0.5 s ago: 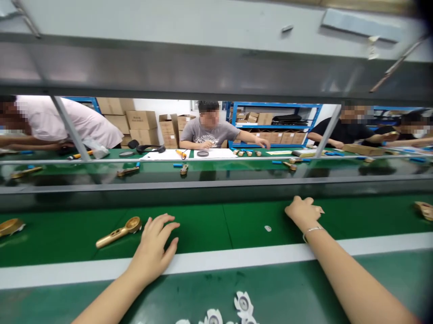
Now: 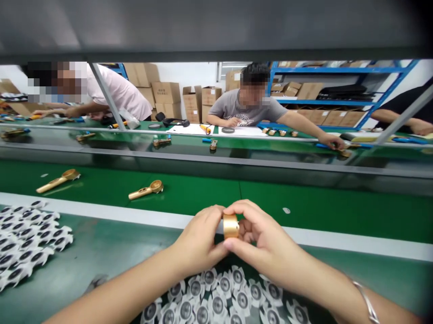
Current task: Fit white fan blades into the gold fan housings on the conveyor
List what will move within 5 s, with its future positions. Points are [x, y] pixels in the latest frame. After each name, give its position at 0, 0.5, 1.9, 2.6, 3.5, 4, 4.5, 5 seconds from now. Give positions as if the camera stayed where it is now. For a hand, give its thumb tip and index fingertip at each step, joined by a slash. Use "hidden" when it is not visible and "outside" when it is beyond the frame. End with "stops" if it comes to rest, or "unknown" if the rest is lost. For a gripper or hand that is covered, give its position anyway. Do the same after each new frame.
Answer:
gold fan housing: [231, 226] [208, 205] [223, 213] [224, 217] [196, 189] [184, 183] [169, 185] [154, 188]
gold fan housing: hidden hidden hidden hidden outside outside outside [409, 203]
left hand: [231, 239]/[232, 218] [210, 210]/[215, 205] [218, 227]/[220, 226] [219, 227]/[220, 222] [198, 196]/[197, 184] [192, 191]/[185, 175] unknown
right hand: [231, 235]/[228, 213] [252, 263]/[241, 263] [244, 222]/[240, 214] [240, 220]/[239, 213] [257, 193]/[256, 193] [349, 200]/[359, 199] [381, 210]/[402, 215] [364, 205]/[374, 206]

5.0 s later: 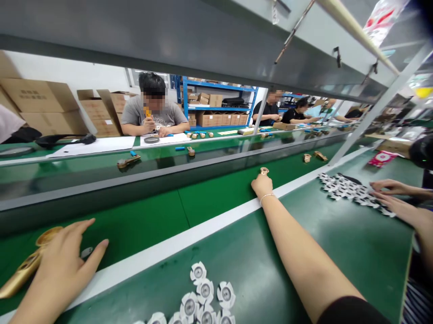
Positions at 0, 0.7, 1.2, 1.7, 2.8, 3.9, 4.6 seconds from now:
gold fan housing: [264, 172] [65, 266] [70, 246] [89, 239] [133, 254] [132, 247] [102, 240]
white fan blade: [198, 273] [199, 277] [201, 280] [172, 246] [157, 258] [153, 248] hidden
right hand: [253, 179]/[257, 178] [143, 279]/[114, 291] [212, 255]/[204, 272] [183, 246]/[182, 245] [165, 252]/[164, 236] [160, 240]/[163, 232] [168, 246]/[164, 241]

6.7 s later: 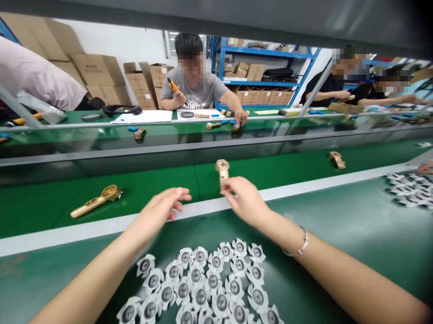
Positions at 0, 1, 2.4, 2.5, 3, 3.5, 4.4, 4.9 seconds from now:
gold fan housing: [223, 175] [158, 193] [192, 197] [194, 198] [162, 177] [150, 181] [121, 196] [121, 196]
gold fan housing: [337, 159] [337, 159] [337, 159] [337, 159] [337, 159] [283, 162] [131, 193] [165, 195]
white fan blade: [256, 252] [255, 225] [197, 203] [199, 204] [168, 178] hidden hidden hidden
white fan blade: [216, 261] [216, 261] [216, 261] [216, 261] [216, 261] [216, 261] [216, 261] [204, 210]
left hand: [181, 191]/[186, 195] [170, 195]/[171, 184] [182, 209]/[188, 197] [182, 210]/[189, 196] [163, 191]/[159, 181] [175, 195]/[171, 179] [165, 191]/[164, 184] [185, 201]/[187, 199]
right hand: [226, 192]/[224, 190] [254, 221]/[256, 226] [202, 198]/[203, 190] [203, 199]/[203, 190] [233, 174]/[232, 172] [274, 168]/[275, 167] [205, 247]/[199, 256] [202, 206]/[203, 205]

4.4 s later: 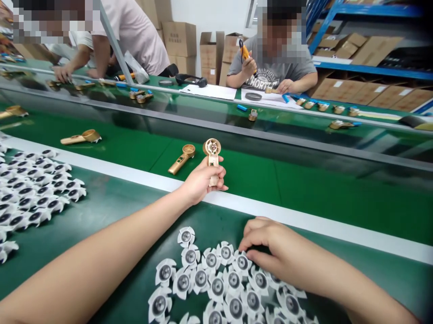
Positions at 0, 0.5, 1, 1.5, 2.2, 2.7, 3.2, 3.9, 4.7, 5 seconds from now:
gold fan housing: [213, 160] [245, 179] [257, 194] [261, 201] [111, 137] stops
white fan blade: [242, 262] [259, 210] [261, 207] [266, 214] hidden hidden hidden hidden hidden hidden
left hand: [223, 170]/[222, 161] [245, 191]/[244, 188] [243, 203]/[249, 201] [238, 206]/[244, 201] [241, 187]/[242, 166] [282, 232]/[285, 240] [264, 234]/[273, 246] [271, 219]/[269, 228] [273, 219]/[273, 229] [264, 232]/[262, 247]
right hand: [251, 252]/[244, 259] [266, 207]/[267, 206] [273, 206]/[279, 197] [271, 199]/[274, 194] [274, 209]/[283, 219] [278, 225]/[293, 235] [272, 226]/[289, 238] [283, 226]/[296, 247] [275, 212]/[284, 225] [267, 220]/[281, 228]

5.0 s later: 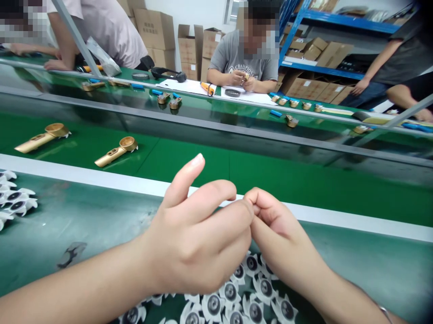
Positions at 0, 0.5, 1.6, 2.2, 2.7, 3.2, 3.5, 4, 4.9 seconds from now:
left hand: [229, 225]/[228, 240] [234, 227]/[233, 243] [217, 173]/[210, 175] [209, 159]/[254, 178] [199, 153]/[250, 169] [228, 211]/[251, 169] [236, 225]/[253, 167] [235, 225]/[252, 170] [241, 221]/[253, 188]
right hand: [236, 212]/[249, 219] [232, 215]/[246, 227] [238, 219]/[238, 206] [204, 252]/[203, 198] stops

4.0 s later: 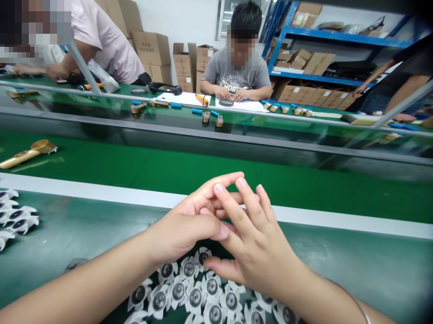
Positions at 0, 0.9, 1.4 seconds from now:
left hand: [229, 231]/[243, 179] [233, 227]/[245, 195] [241, 224]/[227, 208]
right hand: [206, 257]/[201, 211] [202, 280]/[195, 229] [206, 268]/[201, 229]

